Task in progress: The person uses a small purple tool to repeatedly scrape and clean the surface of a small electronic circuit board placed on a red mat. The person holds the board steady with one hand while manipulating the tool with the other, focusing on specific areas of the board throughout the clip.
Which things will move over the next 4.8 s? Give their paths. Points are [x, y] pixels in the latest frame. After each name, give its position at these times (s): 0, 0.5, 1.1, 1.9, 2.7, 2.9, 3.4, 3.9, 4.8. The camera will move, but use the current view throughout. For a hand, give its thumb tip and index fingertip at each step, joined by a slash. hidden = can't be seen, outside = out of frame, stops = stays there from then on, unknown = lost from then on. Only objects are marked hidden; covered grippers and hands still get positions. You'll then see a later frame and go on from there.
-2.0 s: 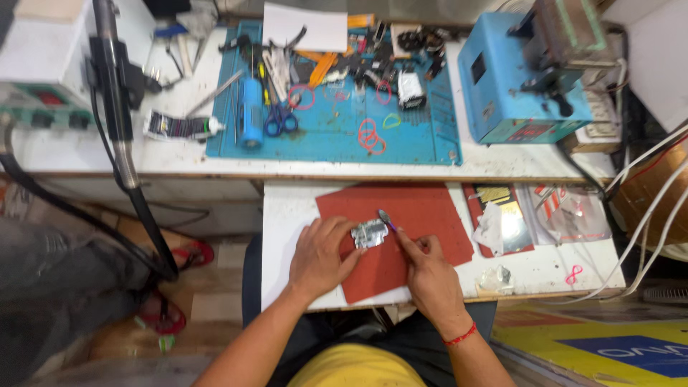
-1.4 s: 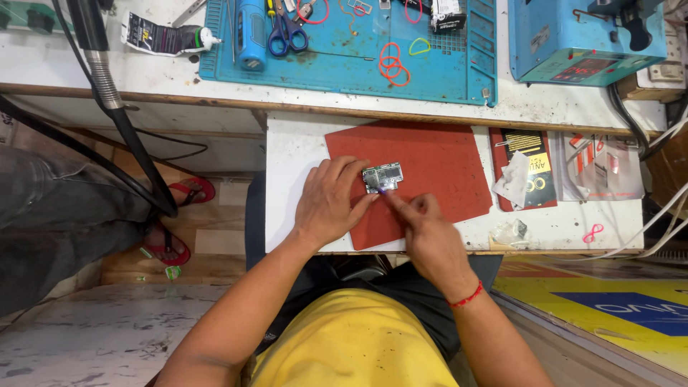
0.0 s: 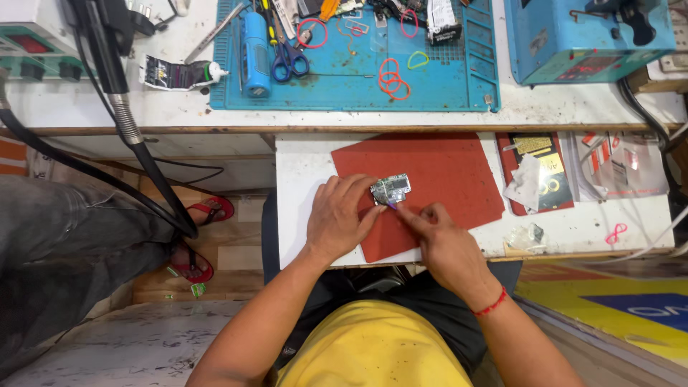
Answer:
small purple brush: [392, 205] [402, 201] [407, 196] [410, 189] [392, 199] [391, 206] [423, 190] [402, 197] [402, 189]
right hand: [424, 236]/[401, 208] [428, 228]/[406, 201] [436, 228]/[413, 198] [432, 220]/[413, 190] [423, 229]/[397, 199] [425, 240]/[398, 209] [444, 225]/[428, 193] [427, 221]/[404, 194] [423, 216]/[408, 191]

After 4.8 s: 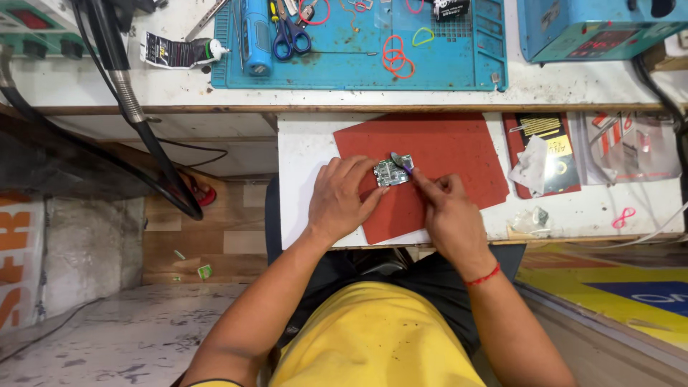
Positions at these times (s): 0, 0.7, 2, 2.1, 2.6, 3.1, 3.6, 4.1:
small purple brush: [409, 170] [412, 190] [417, 175] [400, 186] [401, 184] [417, 174] [422, 171] [413, 169]
small circuit board: [392, 171] [407, 182] [398, 174] stops
left hand: [383, 191]/[374, 163] [465, 291]/[481, 256] [388, 196]/[378, 167] stops
right hand: [429, 198]/[414, 172] [440, 212]/[421, 187] [435, 213]/[414, 183] [430, 212]/[412, 185] [431, 209]/[410, 181] [442, 202]/[424, 171] [435, 200]/[423, 172] [435, 198]/[414, 171]

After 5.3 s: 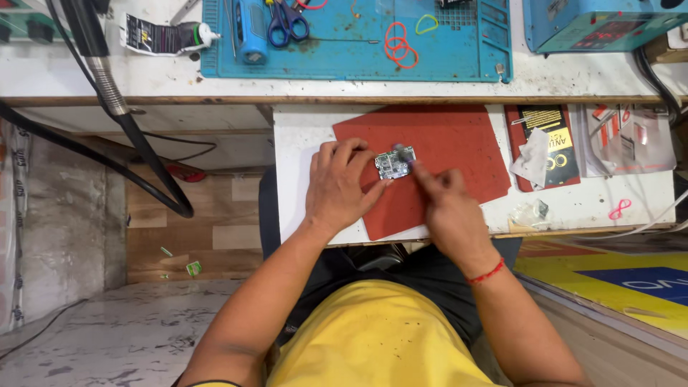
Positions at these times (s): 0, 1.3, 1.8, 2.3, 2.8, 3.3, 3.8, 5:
small purple brush: [412, 162] [396, 176] [410, 153] [415, 153] [405, 159] [410, 159] [420, 159] [420, 161]
right hand: [432, 205]/[413, 173] [426, 206]/[407, 174] [430, 193]/[412, 160] [437, 193]/[416, 160] [427, 196]/[406, 165] [433, 200]/[409, 169] [442, 193]/[422, 163] [438, 194]/[420, 166]

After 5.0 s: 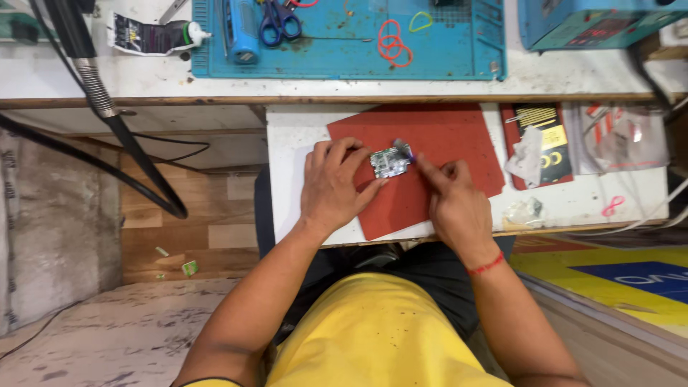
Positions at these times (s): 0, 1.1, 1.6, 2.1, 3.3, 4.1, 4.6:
small purple brush: [413, 158] [393, 177] [409, 169] [419, 153] [412, 158] stops
right hand: [431, 191]/[413, 163] [430, 201]/[408, 170] [432, 196]/[417, 167] [435, 192]/[418, 161] [427, 196]/[409, 162] [433, 206]/[412, 173] [431, 202]/[412, 171]

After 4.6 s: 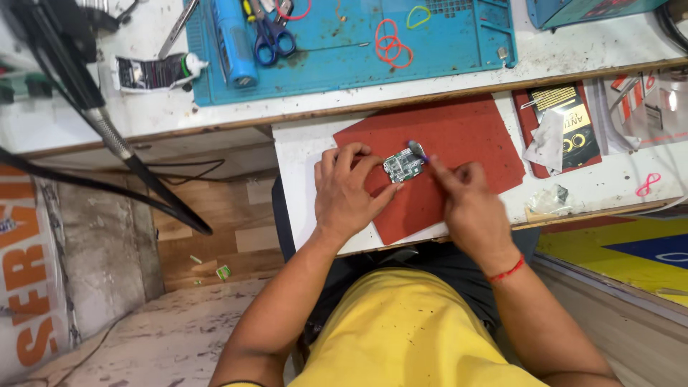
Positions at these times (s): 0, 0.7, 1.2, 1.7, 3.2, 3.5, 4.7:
small purple brush: [425, 158] [413, 170] [419, 156] [420, 162] [424, 162] [425, 152] [427, 149]

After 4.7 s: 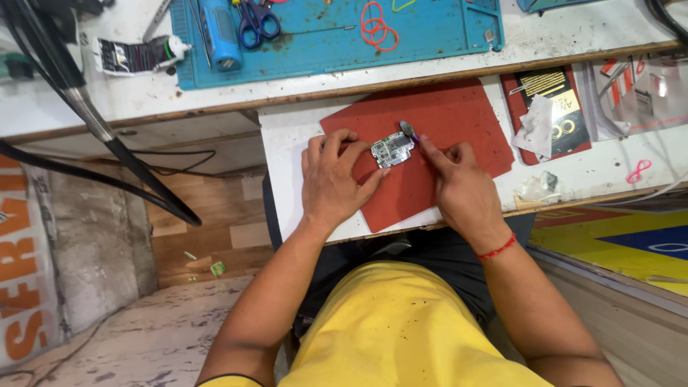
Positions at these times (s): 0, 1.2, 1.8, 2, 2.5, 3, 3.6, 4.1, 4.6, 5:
small purple brush: [416, 138] [403, 154] [412, 140] [410, 145] [409, 142] [410, 147] [400, 149] [401, 157] [389, 155] [394, 153]
right hand: [438, 179]/[415, 148] [434, 183]/[406, 152] [438, 171]/[419, 141] [433, 172]/[414, 145] [438, 171]/[417, 141] [441, 177]/[415, 148] [431, 177]/[405, 149] [434, 188]/[408, 160] [424, 183]/[396, 159] [428, 178]/[399, 154]

